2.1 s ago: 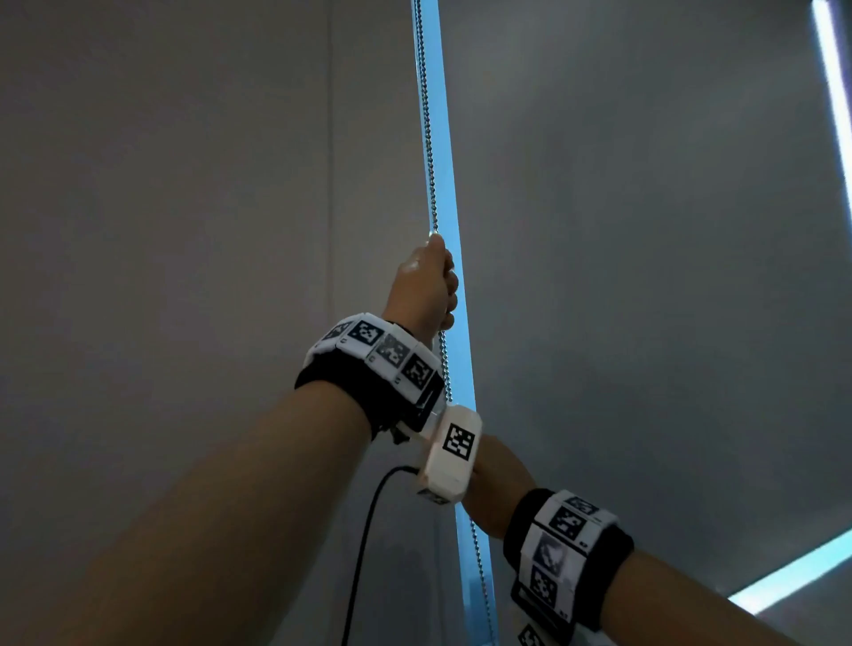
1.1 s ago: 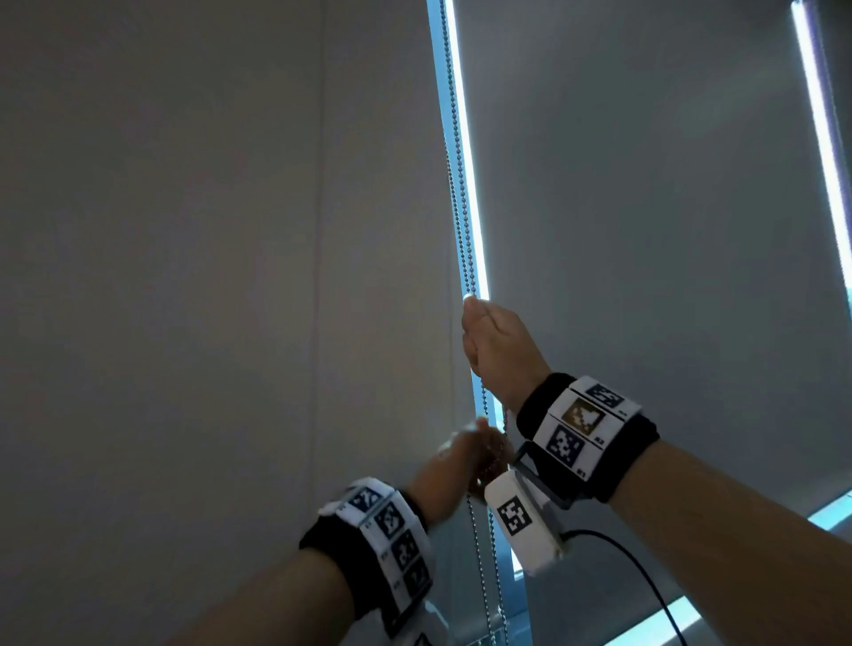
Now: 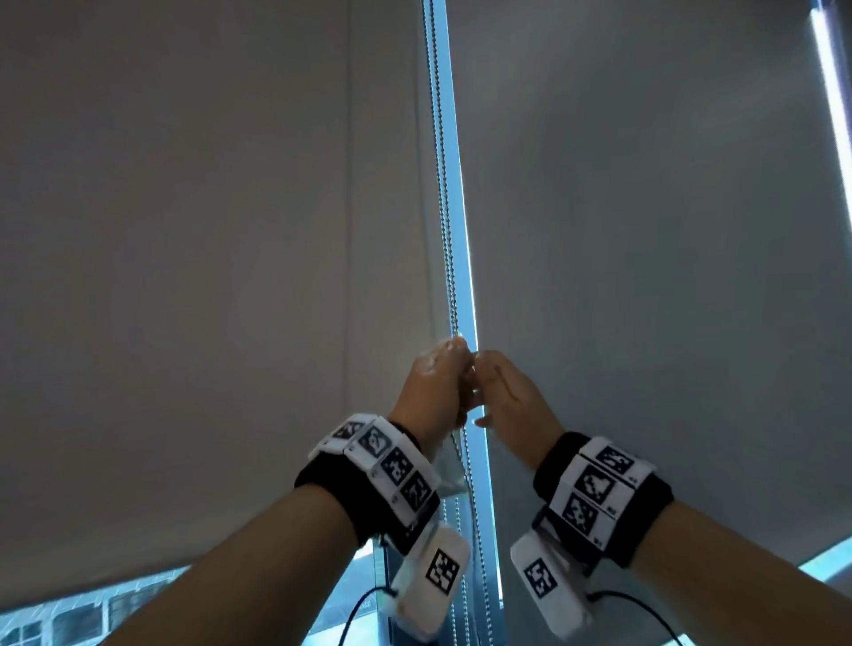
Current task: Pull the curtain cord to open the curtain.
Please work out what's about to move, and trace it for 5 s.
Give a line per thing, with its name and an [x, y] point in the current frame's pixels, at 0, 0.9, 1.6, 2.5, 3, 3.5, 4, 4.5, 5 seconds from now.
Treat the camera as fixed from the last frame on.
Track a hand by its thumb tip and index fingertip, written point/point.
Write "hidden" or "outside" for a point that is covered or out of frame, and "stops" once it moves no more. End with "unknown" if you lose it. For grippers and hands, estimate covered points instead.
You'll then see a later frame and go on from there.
beaded curtain cord: [459, 346] [460, 359] [484, 339] [479, 366] [455, 327] [470, 368] [477, 370] [467, 338] [471, 364]
gray roller blind: [220, 280] [209, 164] [200, 84] [239, 26] [293, 17] hidden hidden hidden hidden
left hand: [467, 344]/[468, 374] [462, 242]/[492, 259] [489, 344]/[503, 385] [499, 329]/[513, 318] [453, 246]/[451, 278] [480, 422]/[479, 449] [436, 354]/[507, 410] [456, 236]/[458, 265] [481, 398]/[479, 434]
right hand: [478, 356]/[458, 374] [452, 443]/[459, 477] [491, 336]/[465, 350] [473, 445]/[485, 490] [501, 462]/[442, 461] [471, 313]/[443, 316] [472, 412]/[469, 461] [476, 476]/[456, 517] [476, 299]/[446, 300]

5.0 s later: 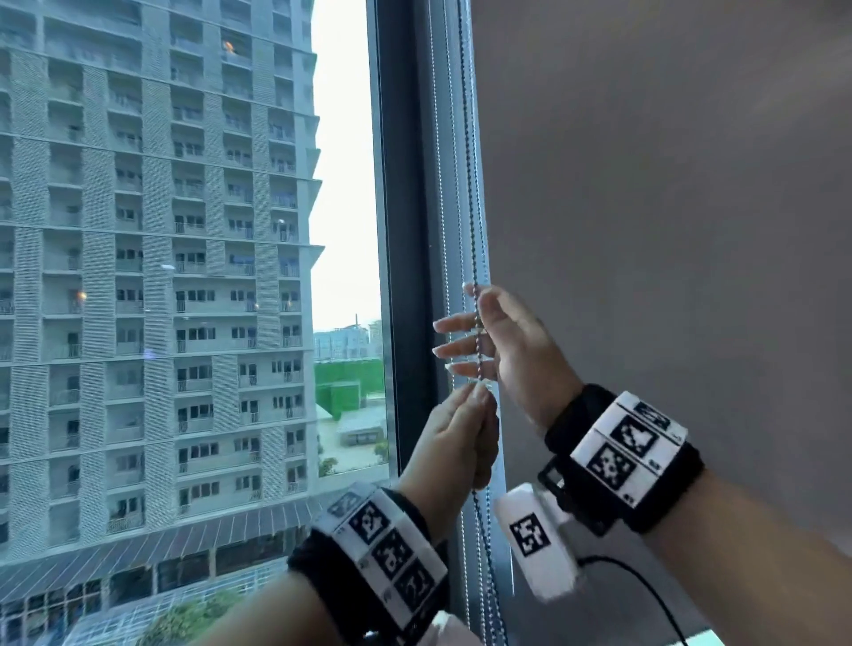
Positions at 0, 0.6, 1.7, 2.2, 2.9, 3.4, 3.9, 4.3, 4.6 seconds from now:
beaded curtain cord: [479, 353] [476, 341] [480, 316] [488, 320] [482, 324] [466, 360] [483, 362] [506, 366] [504, 353]
left hand: [489, 387]/[484, 420] [454, 234]/[498, 260] [496, 395]/[487, 437] [459, 253]/[504, 286] [476, 204]/[476, 235] [475, 282]/[491, 292] [463, 322]/[454, 318] [475, 334]/[480, 339] [523, 358]/[525, 369]
right hand: [484, 290]/[458, 291] [465, 370]/[474, 418] [474, 294]/[460, 333] [477, 329]/[474, 368] [471, 373]/[486, 407] [453, 416]/[456, 428] [481, 432]/[461, 448] [509, 428]/[486, 438] [490, 425]/[486, 409]

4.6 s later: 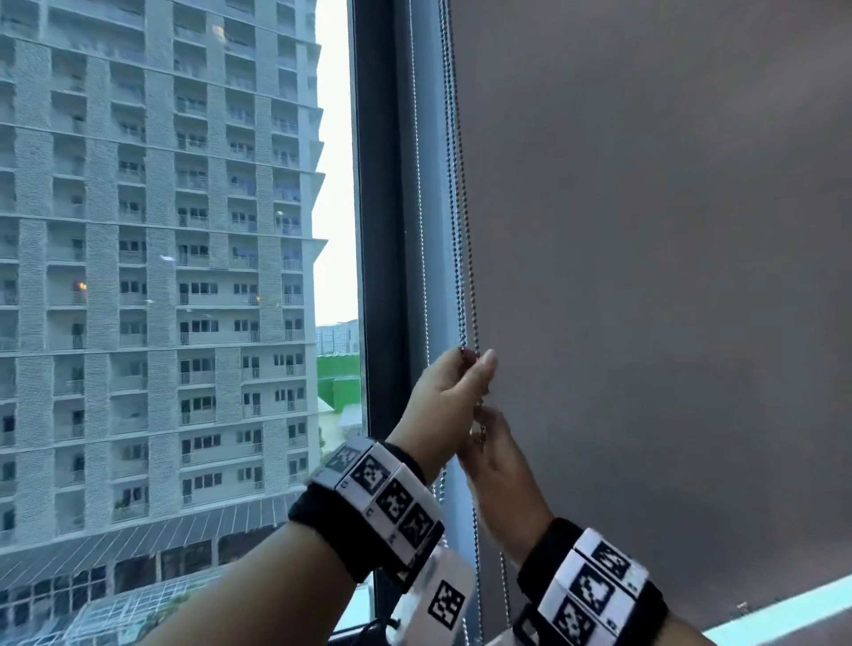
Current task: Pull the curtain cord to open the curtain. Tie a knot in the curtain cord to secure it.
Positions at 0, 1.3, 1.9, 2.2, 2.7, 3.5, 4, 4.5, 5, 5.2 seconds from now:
beaded curtain cord: [471, 346] [447, 355] [436, 341] [460, 304] [469, 300] [440, 296] [450, 305] [453, 339] [451, 332] [448, 342]
left hand: [490, 351]/[495, 364] [446, 428]/[449, 434] [413, 372]/[435, 383] [440, 332]/[466, 338] [485, 305]/[489, 315] [444, 320]/[431, 346] [442, 324]/[444, 336] [446, 339]/[466, 351] [426, 318]/[425, 340] [439, 331]/[447, 348]
right hand: [453, 423]/[451, 405] [455, 413]/[429, 395] [447, 317]/[453, 360] [477, 309]/[479, 323] [484, 318]/[476, 304] [442, 309]/[434, 323] [467, 295]/[482, 339] [487, 357]/[470, 370] [486, 383]/[486, 417] [466, 454]/[475, 496]

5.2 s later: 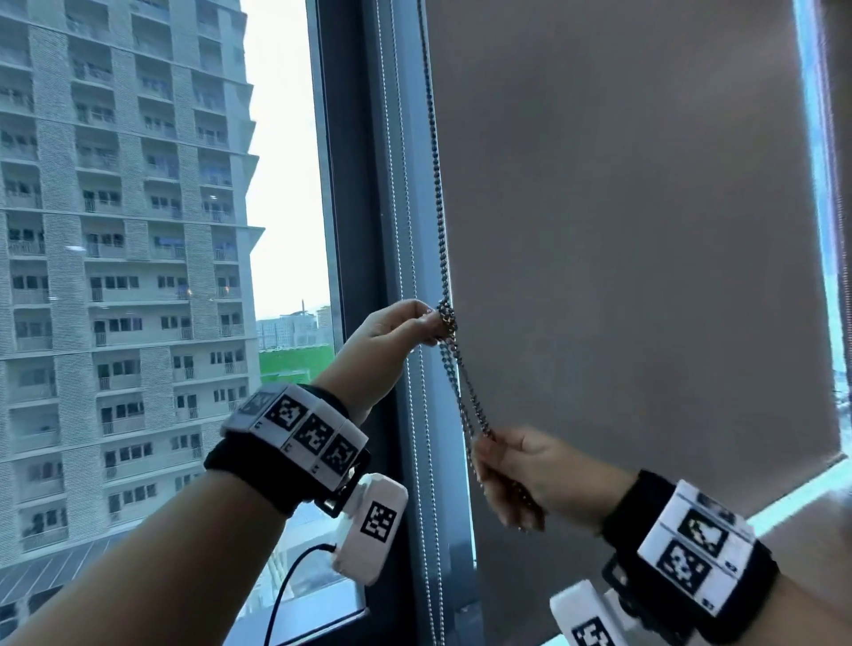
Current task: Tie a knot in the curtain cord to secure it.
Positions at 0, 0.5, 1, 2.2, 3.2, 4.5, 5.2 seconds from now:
beaded curtain cord: [447, 324] [449, 320] [437, 284] [462, 313] [455, 275] [457, 277] [474, 274]
left hand: [436, 313]/[447, 330] [445, 314]/[446, 323] [416, 283]/[438, 274] [454, 314]/[448, 320] [405, 279]/[423, 274] [458, 266]/[457, 303] [424, 307]/[422, 342]
right hand: [470, 431]/[483, 470] [488, 421]/[488, 456] [484, 440]/[477, 471] [502, 352]/[518, 348] [454, 267]/[447, 271] [451, 298]/[428, 296] [491, 297]/[482, 300]

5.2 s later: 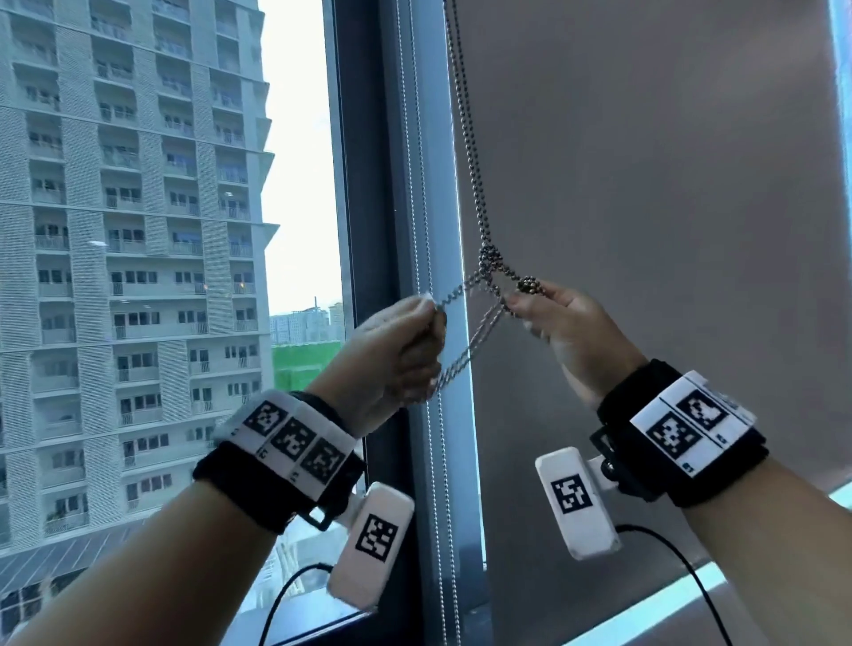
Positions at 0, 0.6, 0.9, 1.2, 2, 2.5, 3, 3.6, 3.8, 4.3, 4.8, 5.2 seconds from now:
beaded curtain cord: [490, 270] [477, 311] [478, 316] [476, 296] [492, 273] [485, 279] [475, 268] [485, 257] [475, 251] [474, 291] [476, 306] [463, 265]
left hand: [438, 303]/[436, 340] [481, 411]/[466, 449] [483, 420]/[471, 455] [471, 365]/[477, 404] [507, 260]/[501, 273] [484, 235]/[490, 270] [495, 280]/[516, 273] [482, 288]/[479, 293] [452, 272]/[447, 278] [459, 290]/[461, 283] [465, 341]/[490, 321] [464, 267]/[466, 245]
right hand: [507, 294]/[497, 297] [461, 331]/[506, 268] [471, 343]/[443, 271] [474, 345]/[468, 344] [503, 258]/[483, 250] [523, 269]/[498, 269] [476, 265]/[458, 270] [499, 246]/[495, 258] [528, 229]/[539, 264] [476, 379]/[480, 417] [473, 385]/[458, 413] [510, 298]/[504, 294]

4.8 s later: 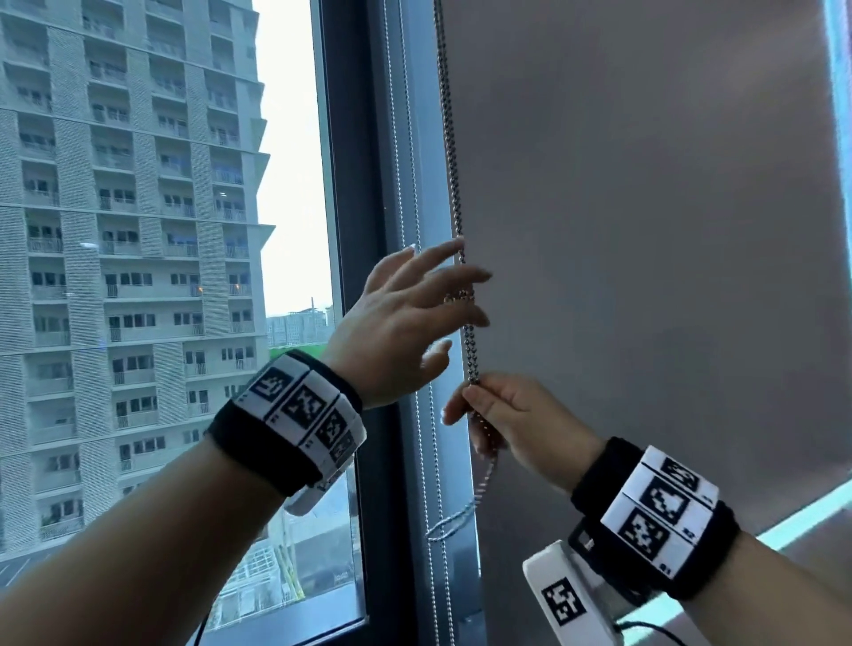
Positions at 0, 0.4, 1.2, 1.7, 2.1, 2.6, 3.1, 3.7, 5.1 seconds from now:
beaded curtain cord: [466, 306] [452, 264] [452, 238] [454, 250] [456, 243] [455, 236] [447, 227] [440, 221] [439, 209]
left hand: [454, 343]/[480, 322] [453, 266]/[454, 242] [427, 236]/[426, 226] [445, 234]/[465, 229] [463, 207]/[477, 222] [463, 193]/[457, 220] [468, 201]/[450, 214] [462, 192]/[446, 213] [425, 206]/[432, 238]
right hand: [464, 389]/[448, 418] [501, 299]/[494, 294] [450, 226]/[445, 228] [453, 235]/[432, 240] [459, 222]/[445, 221] [462, 221]/[453, 226] [455, 219]/[452, 224] [450, 211]/[445, 226] [456, 222]/[458, 213]

